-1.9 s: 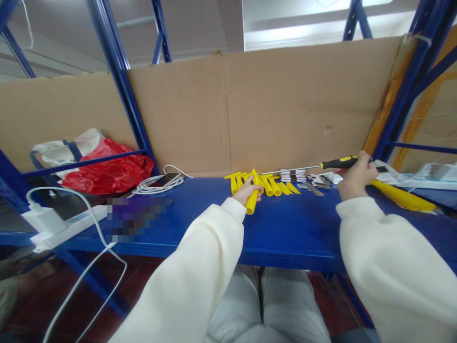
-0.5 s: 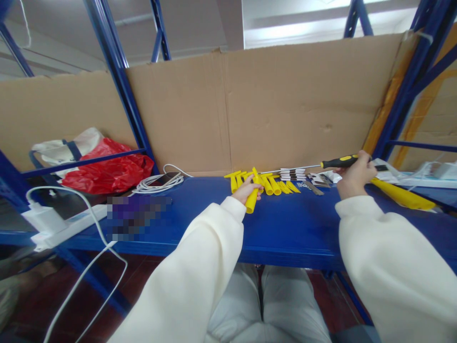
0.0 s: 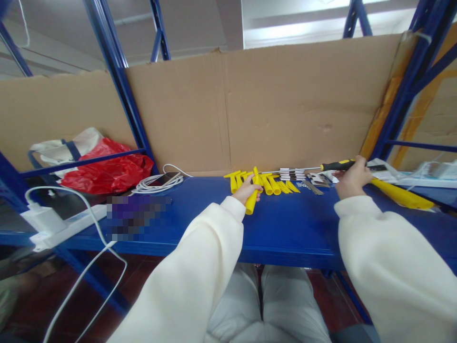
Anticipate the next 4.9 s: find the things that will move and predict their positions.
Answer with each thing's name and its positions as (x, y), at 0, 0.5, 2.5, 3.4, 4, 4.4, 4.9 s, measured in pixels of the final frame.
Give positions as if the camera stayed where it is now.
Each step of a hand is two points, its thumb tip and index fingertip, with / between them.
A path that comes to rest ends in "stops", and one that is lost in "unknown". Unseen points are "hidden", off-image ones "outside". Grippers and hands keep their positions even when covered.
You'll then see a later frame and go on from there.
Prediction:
black and yellow screwdriver: (323, 168) (324, 165) (313, 162) stops
left hand: (263, 188)/(255, 174) (263, 186)/(254, 172) (255, 181)/(247, 167) stops
right hand: (354, 159)/(355, 160) (355, 156)/(357, 158) (345, 150)/(342, 155) (342, 156)/(343, 162) (345, 152)/(346, 161) (341, 153)/(342, 161) (343, 153)/(348, 166)

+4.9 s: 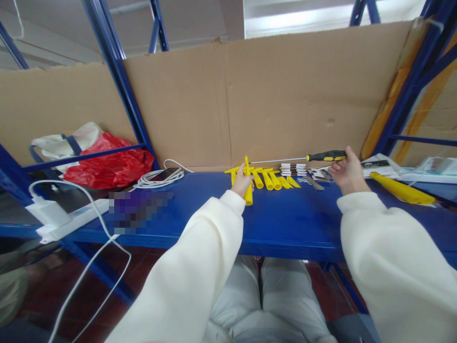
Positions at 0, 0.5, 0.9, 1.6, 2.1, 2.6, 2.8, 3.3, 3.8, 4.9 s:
right hand: (345, 148)/(349, 161) (341, 151)/(343, 153) (340, 147)/(345, 156) (340, 142)/(345, 155) (340, 147)/(345, 156) (340, 145)/(346, 159) (337, 142)/(343, 154) (341, 150)/(347, 158) (340, 152)/(344, 154) unknown

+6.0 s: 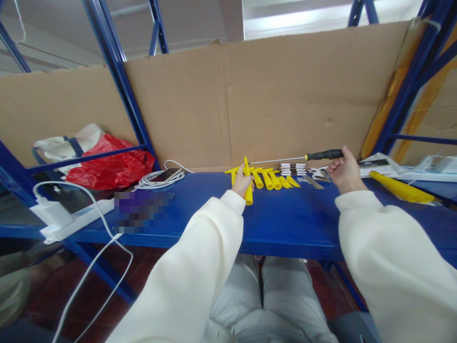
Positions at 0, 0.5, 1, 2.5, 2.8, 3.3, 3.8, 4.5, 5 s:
black and yellow screwdriver: (309, 157) (309, 158) (310, 158) (309, 161) (311, 162) (313, 165) (311, 169) (303, 173) (292, 184)
left hand: (254, 175)/(245, 161) (254, 175)/(244, 162) (254, 176)/(244, 162) (255, 176)/(245, 162) (254, 178)/(246, 163) (254, 173)/(242, 161) (252, 179)/(247, 165) (254, 180)/(247, 169) (256, 181)/(251, 170)

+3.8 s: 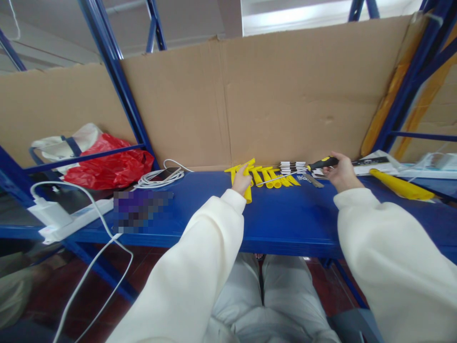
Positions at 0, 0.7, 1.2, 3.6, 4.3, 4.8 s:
black and yellow screwdriver: (311, 167) (303, 172) (292, 182) (286, 187) stops
yellow plastic scraper: (247, 181) (248, 183) (252, 184) (255, 188) stops
black and white packaging card: hidden hidden hidden (320, 169) (274, 156) (268, 160)
left hand: (252, 177)/(247, 164) (254, 178)/(246, 168) (256, 180)/(251, 169) (261, 184)/(255, 170) (256, 168)/(257, 167) (259, 170)/(258, 169)
right hand: (328, 155)/(333, 154) (315, 160)/(320, 160) (299, 176)/(302, 174) (316, 171)/(315, 166) (285, 159)/(286, 154) (274, 170)/(282, 170)

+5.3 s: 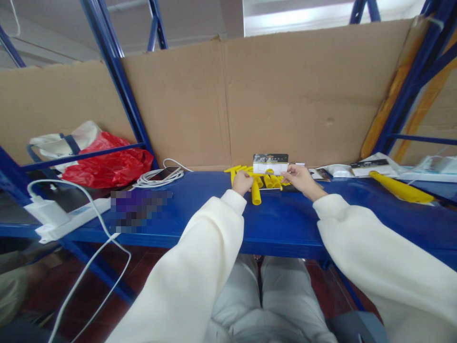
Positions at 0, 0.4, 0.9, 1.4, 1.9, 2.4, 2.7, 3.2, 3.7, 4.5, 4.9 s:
yellow plastic scraper: (255, 190) (257, 188) (243, 173) (242, 171) (253, 174) (270, 181) (275, 184) (279, 187) (277, 189) (280, 193) (282, 194)
black and white packaging card: (271, 164) (272, 162) (273, 163) (268, 169) (266, 173) (265, 171) (267, 170) (268, 169) (264, 175) stops
left hand: (253, 179)/(252, 174) (262, 183)/(256, 179) (246, 167)/(243, 168) (243, 162)/(238, 166) (252, 167)/(251, 168) (256, 173)/(259, 170) (258, 170)/(262, 169) (263, 163)/(263, 169) (256, 174)/(253, 164) (255, 175)/(255, 168) (258, 170)/(255, 168)
right hand: (271, 171)/(283, 174) (274, 169)/(284, 173) (276, 165)/(286, 171) (273, 167)/(284, 174) (272, 168)/(282, 175) (271, 168)/(282, 175) (272, 167)/(283, 173) (276, 170)/(284, 171) (273, 174)/(283, 171) (263, 188)/(268, 185) (266, 190)/(264, 188)

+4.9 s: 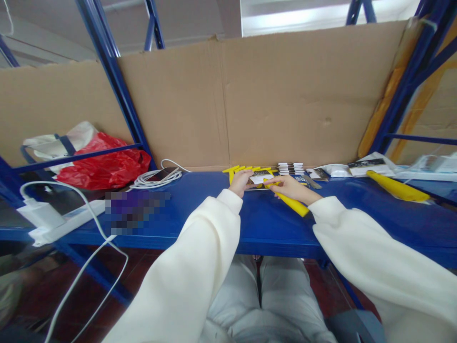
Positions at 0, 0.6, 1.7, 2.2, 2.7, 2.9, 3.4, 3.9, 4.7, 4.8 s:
yellow plastic scraper: (280, 193) (336, 181) (390, 184) stops
black and white packaging card: (261, 177) (316, 158) hidden hidden hidden hidden hidden hidden hidden hidden
yellow plastic scraper: (231, 176) (231, 176) (231, 176) (231, 176) (231, 176) (231, 176) (232, 174) (231, 172) (270, 173) (270, 173)
left hand: (256, 170)/(254, 168) (256, 171)/(253, 168) (258, 173)/(257, 171) (262, 174)/(258, 172) (244, 176)/(245, 171) (242, 184)/(238, 175) (242, 186)/(239, 180) (235, 172)/(237, 169) (261, 185)/(266, 176) (259, 184)/(264, 175)
right hand: (264, 190)/(262, 188) (318, 169)/(317, 166) (365, 172)/(374, 171) (368, 170)/(378, 172) (363, 164)/(368, 164) (343, 149)/(343, 151) (286, 175)/(285, 181) (284, 176)/(285, 181) (289, 167)/(286, 165) (286, 168)/(284, 166)

